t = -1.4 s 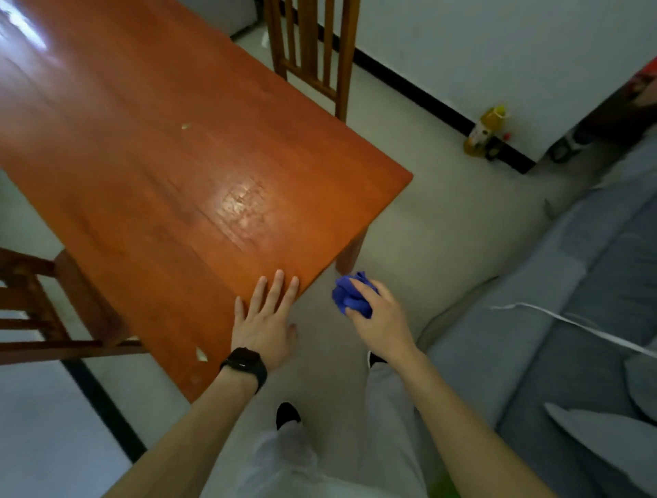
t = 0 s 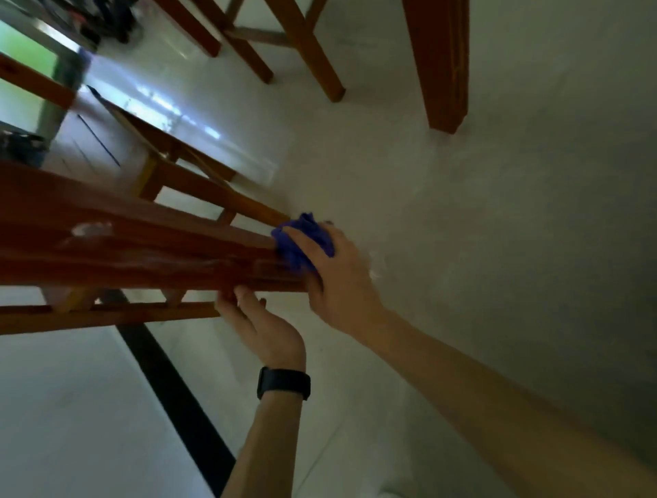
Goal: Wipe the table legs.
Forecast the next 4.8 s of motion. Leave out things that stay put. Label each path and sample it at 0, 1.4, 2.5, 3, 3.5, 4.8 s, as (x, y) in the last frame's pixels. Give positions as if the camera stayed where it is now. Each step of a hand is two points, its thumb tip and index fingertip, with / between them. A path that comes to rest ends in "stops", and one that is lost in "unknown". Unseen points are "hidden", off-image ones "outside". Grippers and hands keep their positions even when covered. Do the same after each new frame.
blue cleaning cloth: (303, 241) (269, 215) (168, 204) (185, 261) (266, 265) (308, 287)
left hand: (237, 288)/(224, 272) (59, 283)/(18, 253) (37, 287)/outside (12, 291)/outside (61, 292)/outside (247, 291)/(206, 273)
right hand: (306, 271)/(294, 228) (276, 221)/(259, 207) (161, 218)/(121, 177) (217, 277)/(144, 265) (291, 275)/(245, 281) (303, 306)/(299, 275)

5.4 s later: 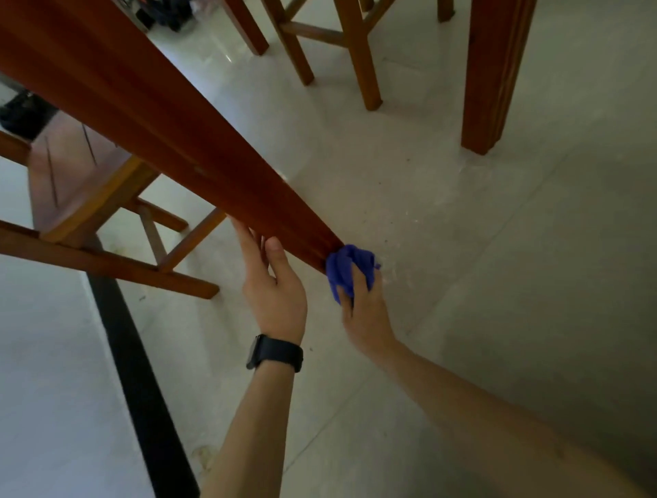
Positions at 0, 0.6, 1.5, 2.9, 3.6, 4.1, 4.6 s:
blue cleaning cloth: (350, 270) (356, 313) (331, 266) (72, 176) (18, 95) (224, 223) (281, 253)
left hand: (272, 237)/(230, 210) (269, 235)/(229, 208) (177, 199)/(180, 168) (118, 189)/(31, 158) (69, 111)/outside (242, 229)/(197, 206) (302, 260)/(264, 240)
right hand: (341, 285)/(355, 258) (354, 299)/(360, 308) (330, 275)/(323, 266) (58, 69)/outside (101, 71)/outside (231, 219)/(239, 138) (263, 242)/(280, 183)

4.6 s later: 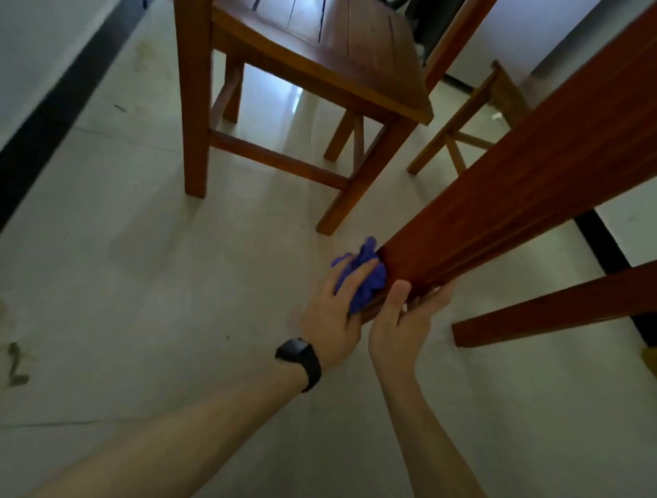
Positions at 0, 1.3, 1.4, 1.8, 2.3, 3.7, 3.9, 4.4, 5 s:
blue cleaning cloth: (361, 277) (301, 310) (322, 303) (319, 366) (376, 347) (491, 286) (373, 339) (376, 325) (314, 348)
left hand: (364, 298)/(369, 258) (301, 308)/(303, 304) (316, 311)/(320, 298) (339, 349)/(329, 359) (343, 300)/(334, 298) (508, 249)/(515, 202) (512, 250)/(507, 200) (416, 281)/(403, 241) (325, 336)/(324, 318)
right hand: (404, 276)/(457, 261) (393, 277)/(443, 269) (392, 277)/(442, 268) (345, 348)/(350, 336) (376, 335)/(395, 331) (501, 285)/(503, 271) (367, 339)/(372, 327) (372, 322)/(380, 317) (346, 338)/(329, 341)

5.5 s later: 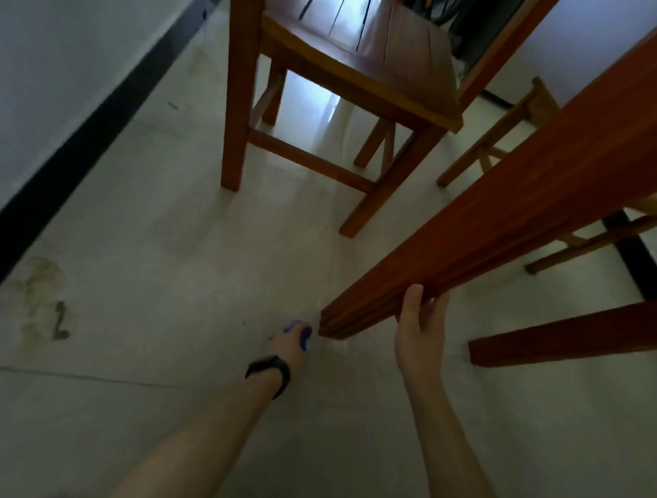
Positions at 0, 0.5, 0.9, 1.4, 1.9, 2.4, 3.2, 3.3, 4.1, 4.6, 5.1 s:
blue cleaning cloth: (300, 334) (320, 361) (482, 374) outside outside outside outside outside outside outside (573, 381)
left hand: (302, 342)/(306, 333) (332, 356)/(333, 346) (499, 366)/(492, 339) outside outside outside outside outside outside outside outside
right hand: (416, 282)/(442, 263) (408, 315)/(402, 312) (517, 368)/(505, 353) outside outside outside outside (643, 356)/outside outside outside (575, 372)/(583, 382)

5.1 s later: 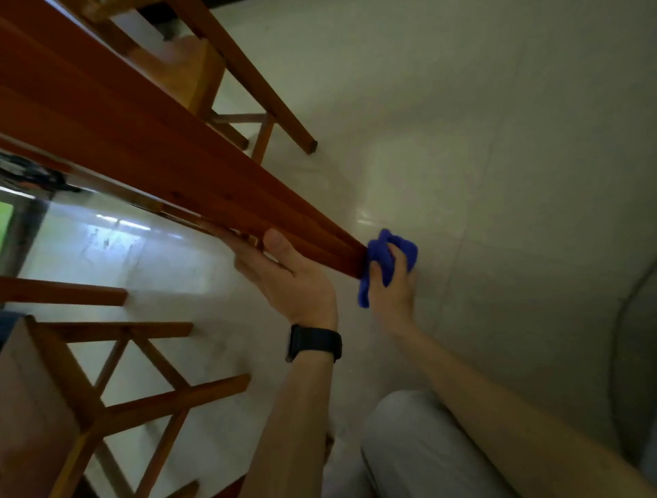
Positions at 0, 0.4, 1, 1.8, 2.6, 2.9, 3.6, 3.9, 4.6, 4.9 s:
blue cleaning cloth: (387, 263) (390, 275) (380, 305) (319, 316) (170, 238) (189, 238) (286, 267) (372, 316) (404, 305) (414, 319)
left hand: (272, 238)/(218, 228) (269, 235)/(213, 226) (272, 238)/(219, 230) (302, 303)/(295, 300) (200, 242)/(139, 230) (202, 243)/(150, 224) (305, 264)/(274, 255) (359, 304)/(351, 306) (388, 294)/(381, 285) (403, 307)/(395, 296)
right hand: (375, 263)/(392, 242) (384, 274)/(400, 258) (379, 292)/(375, 293) (349, 309)/(332, 301) (280, 235)/(259, 183) (258, 190)/(252, 166) (299, 230)/(288, 193) (319, 231)/(306, 203) (318, 239)/(310, 204) (359, 256)/(359, 240)

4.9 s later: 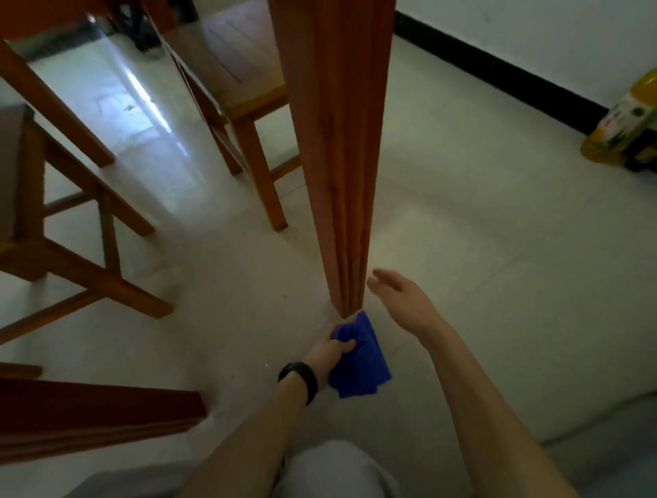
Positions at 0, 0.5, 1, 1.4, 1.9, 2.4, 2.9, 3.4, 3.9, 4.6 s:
blue cleaning cloth: (359, 357) (339, 310) outside (377, 254) (371, 285) (375, 330) (370, 316) (368, 288) (356, 306) (375, 478)
left hand: (358, 342)/(356, 330) (334, 277)/(327, 276) (338, 146)/(291, 89) (342, 145)/(290, 82) (343, 150)/(298, 93) (340, 220)/(309, 180) (340, 220)/(304, 183) (344, 213)/(303, 179) (350, 207)/(302, 164) (266, 413)/(264, 420)
right hand: (367, 275)/(371, 264) (334, 305)/(338, 282) outside (381, 240)/(363, 222) (376, 281)/(364, 263) (378, 319)/(369, 312) (377, 311)/(380, 307) (357, 303)/(377, 291) (348, 309)/(358, 297) outside/(364, 454)

